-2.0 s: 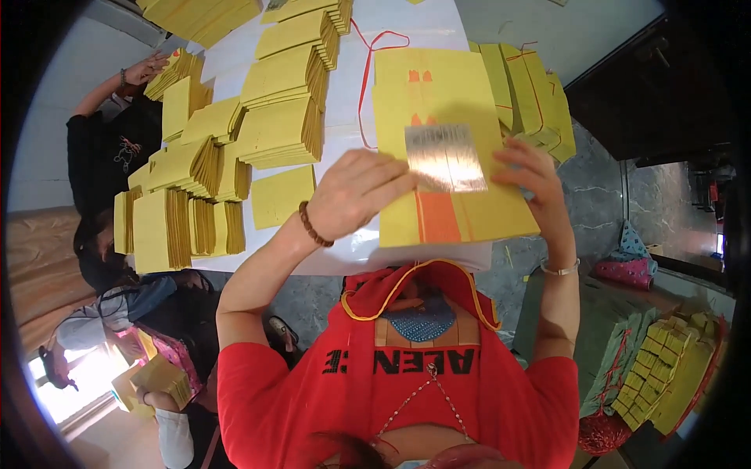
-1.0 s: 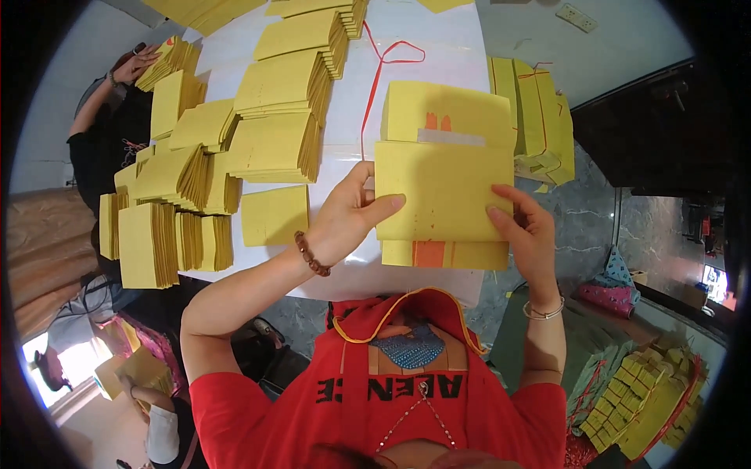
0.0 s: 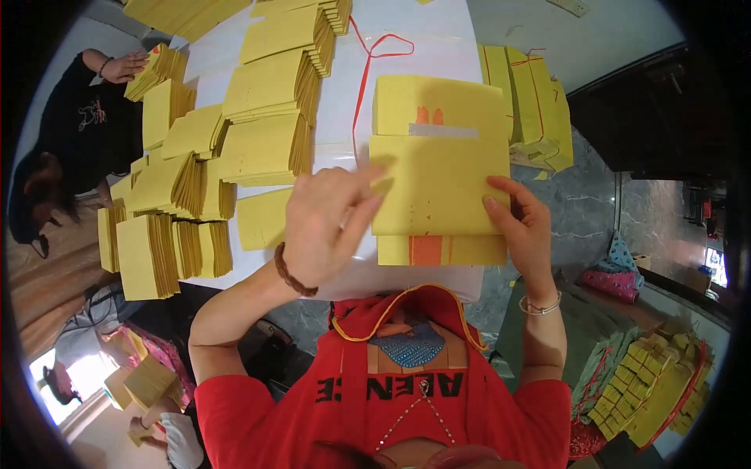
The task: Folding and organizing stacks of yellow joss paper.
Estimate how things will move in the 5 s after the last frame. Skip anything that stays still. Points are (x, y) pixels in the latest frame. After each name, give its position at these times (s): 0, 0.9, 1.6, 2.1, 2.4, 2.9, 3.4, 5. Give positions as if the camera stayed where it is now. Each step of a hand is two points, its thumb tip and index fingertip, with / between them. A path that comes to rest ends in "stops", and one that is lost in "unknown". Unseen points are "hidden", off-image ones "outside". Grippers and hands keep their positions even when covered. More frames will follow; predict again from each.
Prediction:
yellow joss paper sheaf with silver foil: (439, 185) (433, 179) (441, 187) (438, 178) (437, 173) (452, 163) (273, 218) (264, 222)
left hand: (371, 203)/(365, 150) (446, 270)/(466, 218) (415, 232)/(432, 171) (403, 242)/(412, 194) (389, 232)/(405, 199) (445, 208)/(441, 199) (260, 243)/(261, 223) (329, 238)/(330, 221)
right hand: (490, 201)/(490, 181) (429, 236)/(432, 180) (424, 220)/(439, 163) (426, 212)/(443, 153) (474, 190)/(481, 146) (519, 199)/(531, 146) (503, 207)/(505, 155) (486, 220)/(482, 199)

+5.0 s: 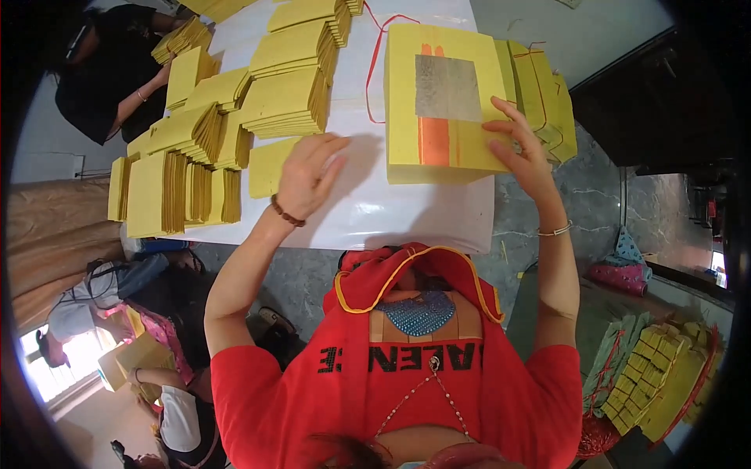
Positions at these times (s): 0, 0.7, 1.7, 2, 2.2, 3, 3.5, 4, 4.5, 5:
yellow joss paper sheaf with silver foil: (447, 96) (447, 89) (447, 90) (445, 89) (448, 89) (442, 127) (444, 122) stops
left hand: (342, 162)/(345, 144) (405, 137)/(401, 134) (402, 130)/(398, 137) (402, 128)/(397, 136) (407, 141)/(411, 126) (388, 164)/(402, 141) (396, 121)/(391, 98) (395, 129)/(373, 84) (394, 127)/(377, 84) (450, 150)/(473, 95)
right hand: (491, 146)/(485, 128) (516, 141)/(487, 128) (497, 160)/(492, 116) (495, 149)/(491, 109) (496, 131)/(493, 107) (499, 171)/(497, 153) (487, 137)/(486, 114) (489, 138)/(487, 118) (489, 132)/(487, 115) (486, 129)/(486, 112)

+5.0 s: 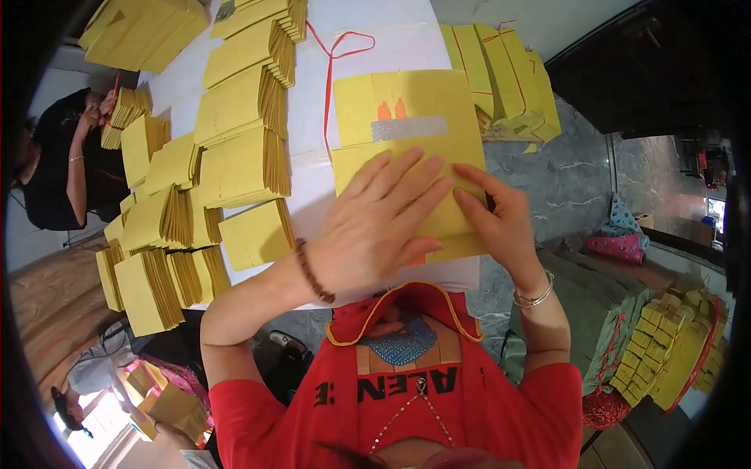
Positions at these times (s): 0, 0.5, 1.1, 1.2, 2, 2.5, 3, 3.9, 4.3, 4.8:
yellow joss paper sheaf with silver foil: (411, 190) (412, 186) (406, 195) (404, 194) (406, 190) (405, 183) (243, 237) (263, 229) (262, 229) (252, 236)
left hand: (421, 239)/(443, 174) (427, 232)/(444, 180) (375, 182)/(375, 120) (381, 209)/(371, 135) (393, 231)/(400, 178) (418, 214)/(422, 174) (241, 256)/(236, 227) (274, 249)/(270, 223) (286, 248)/(272, 223) (282, 235)/(267, 215)
right hand: (461, 194)/(460, 169) (424, 212)/(424, 171) (393, 234)/(399, 154) (396, 232)/(392, 161) (428, 218)/(432, 145) (467, 183)/(465, 119) (569, 182)/(543, 136) (503, 175)/(491, 145) (490, 186)/(487, 146) (445, 198)/(437, 166)

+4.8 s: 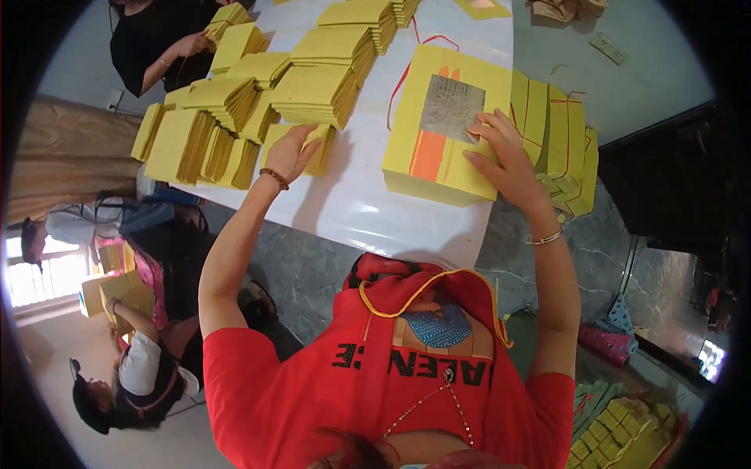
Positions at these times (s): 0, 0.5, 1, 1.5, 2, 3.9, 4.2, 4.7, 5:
yellow joss paper sheaf with silver foil: (451, 117) (453, 113) (456, 110) (457, 109) (456, 110) (460, 114) (442, 149) (454, 127) (448, 128)
left hand: (324, 149)/(320, 131) (400, 163)/(399, 152) (404, 147)/(406, 146) (405, 150)/(403, 150) (404, 149)/(401, 151) (394, 127)/(422, 111) (384, 173)/(404, 160) (401, 137)/(402, 101) (401, 140)/(398, 97)
right hand: (472, 159)/(474, 134) (494, 144)/(479, 138) (513, 137)/(483, 138) (513, 142)/(487, 137) (520, 137)/(487, 134) (503, 162)/(493, 148) (487, 199)/(482, 186) (491, 151)/(493, 134) (487, 162)/(492, 140)

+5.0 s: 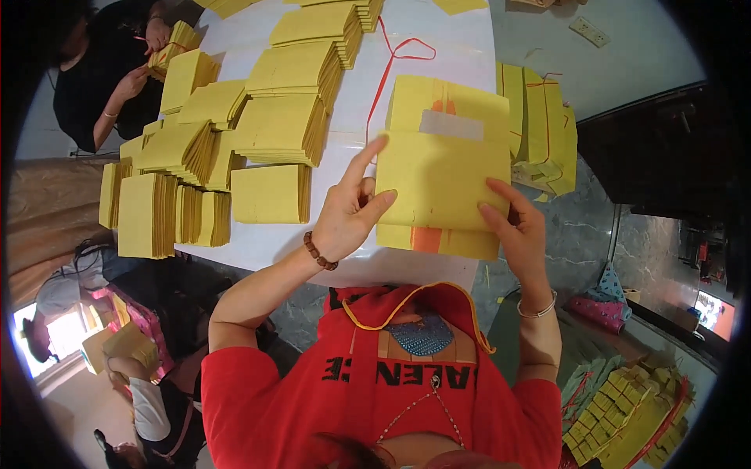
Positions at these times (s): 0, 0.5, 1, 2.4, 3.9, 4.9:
yellow joss paper sheaf with silver foil: (442, 181) (440, 173) (446, 180) (454, 202) (249, 212) (272, 200)
left hand: (389, 197)/(379, 142) (392, 197)/(393, 152) (434, 238)/(461, 192) (420, 217)/(437, 158) (245, 207)/(253, 184) (293, 224)/(279, 189)
right hand: (484, 210)/(488, 180) (484, 208)/(486, 183) (482, 203)/(486, 179) (435, 212)/(452, 160) (477, 212)/(480, 174) (476, 214)/(482, 177)

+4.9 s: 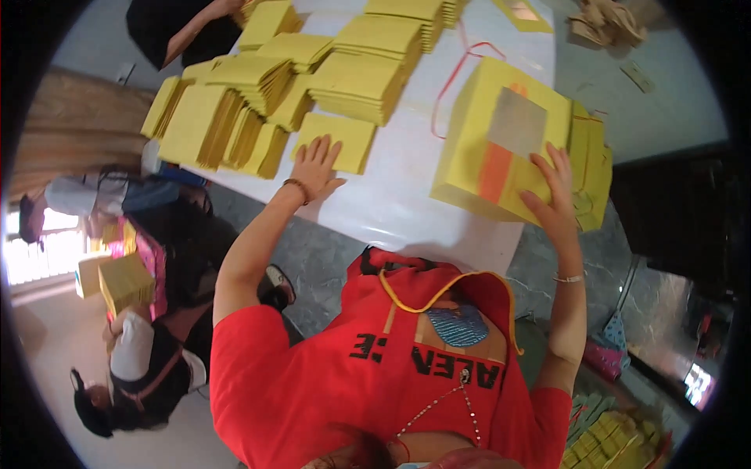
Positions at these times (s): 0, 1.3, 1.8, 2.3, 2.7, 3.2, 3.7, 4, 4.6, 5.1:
yellow joss paper sheaf with silver foil: (514, 132) (515, 125) (516, 125) (513, 123) (515, 125) (515, 125) (516, 123) (516, 123) (505, 158) (506, 156)
left hand: (341, 180)/(337, 143) (465, 168)/(458, 161) (466, 166)/(457, 163) (463, 162)/(456, 162) (465, 164)/(456, 164) (464, 168)/(458, 167) (466, 155)/(458, 160) (461, 173)/(484, 142) (448, 173)/(480, 161) (468, 154)/(470, 149)
right hand: (527, 193)/(537, 159) (558, 176)/(534, 172) (564, 175)/(535, 172) (568, 175)/(535, 171) (568, 178)/(536, 171) (568, 178)/(536, 170) (546, 187)/(535, 170) (538, 183)/(534, 166) (542, 215)/(539, 202) (548, 183)/(546, 169)

